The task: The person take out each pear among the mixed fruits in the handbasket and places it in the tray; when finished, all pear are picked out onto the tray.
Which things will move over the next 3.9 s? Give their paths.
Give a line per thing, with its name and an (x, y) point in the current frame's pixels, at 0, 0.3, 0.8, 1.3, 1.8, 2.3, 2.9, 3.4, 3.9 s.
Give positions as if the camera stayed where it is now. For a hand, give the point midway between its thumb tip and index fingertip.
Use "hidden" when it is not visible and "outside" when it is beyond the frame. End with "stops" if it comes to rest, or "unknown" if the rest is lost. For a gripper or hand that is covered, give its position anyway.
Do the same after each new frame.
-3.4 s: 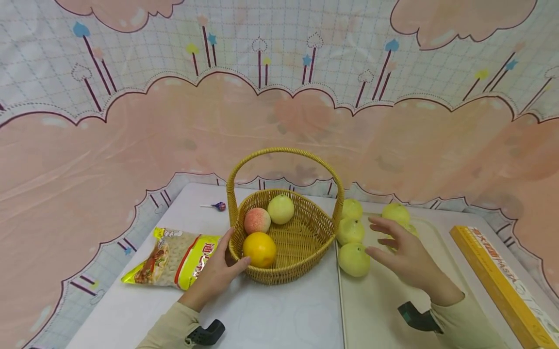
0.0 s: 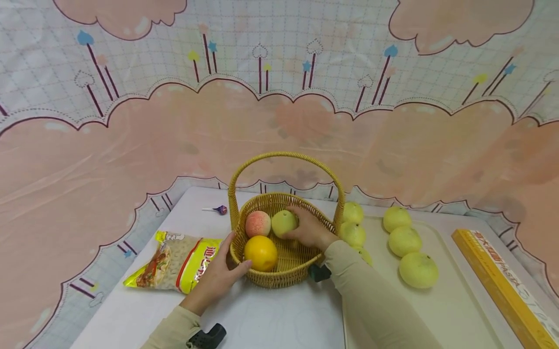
pale green pear: (284, 224) (283, 230) (287, 235) (306, 238) (332, 244) (367, 246) (392, 245) (393, 252) (390, 257)
right hand: (278, 221) (276, 228) (282, 232) (301, 235) (329, 242) (362, 243) (386, 240) (386, 247) (383, 252)

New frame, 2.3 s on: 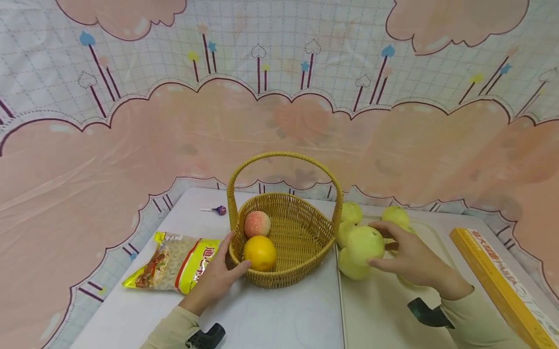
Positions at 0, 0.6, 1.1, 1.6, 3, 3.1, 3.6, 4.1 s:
pale green pear: (365, 245) (390, 244) (391, 251) (388, 256) (387, 266) (387, 266) (388, 270) hidden
right hand: (360, 242) (385, 239) (385, 246) (382, 251) (380, 262) stops

